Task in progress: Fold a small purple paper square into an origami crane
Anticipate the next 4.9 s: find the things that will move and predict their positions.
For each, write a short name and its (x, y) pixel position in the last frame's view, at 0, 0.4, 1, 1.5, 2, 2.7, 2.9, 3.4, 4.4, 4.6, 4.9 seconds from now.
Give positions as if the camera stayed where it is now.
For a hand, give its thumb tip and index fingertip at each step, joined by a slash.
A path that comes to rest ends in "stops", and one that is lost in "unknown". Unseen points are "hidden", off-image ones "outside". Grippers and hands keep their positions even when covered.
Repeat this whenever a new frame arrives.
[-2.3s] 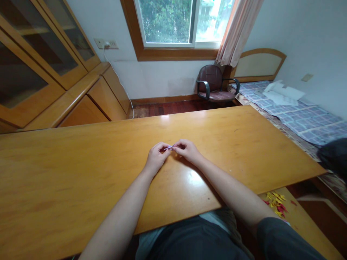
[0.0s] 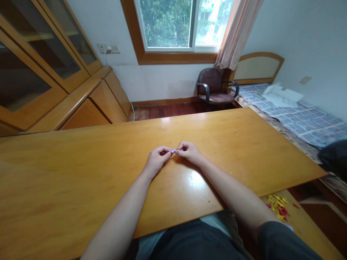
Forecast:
right hand: (175, 152)/(180, 153) (173, 152)/(176, 152) (174, 154)/(178, 154) (175, 152)/(177, 152) (175, 153)/(177, 153) (174, 150)/(174, 151) (174, 150)/(175, 152) (176, 148)/(177, 151) (176, 149)/(177, 151) (176, 148)/(177, 150) (176, 149)/(175, 147)

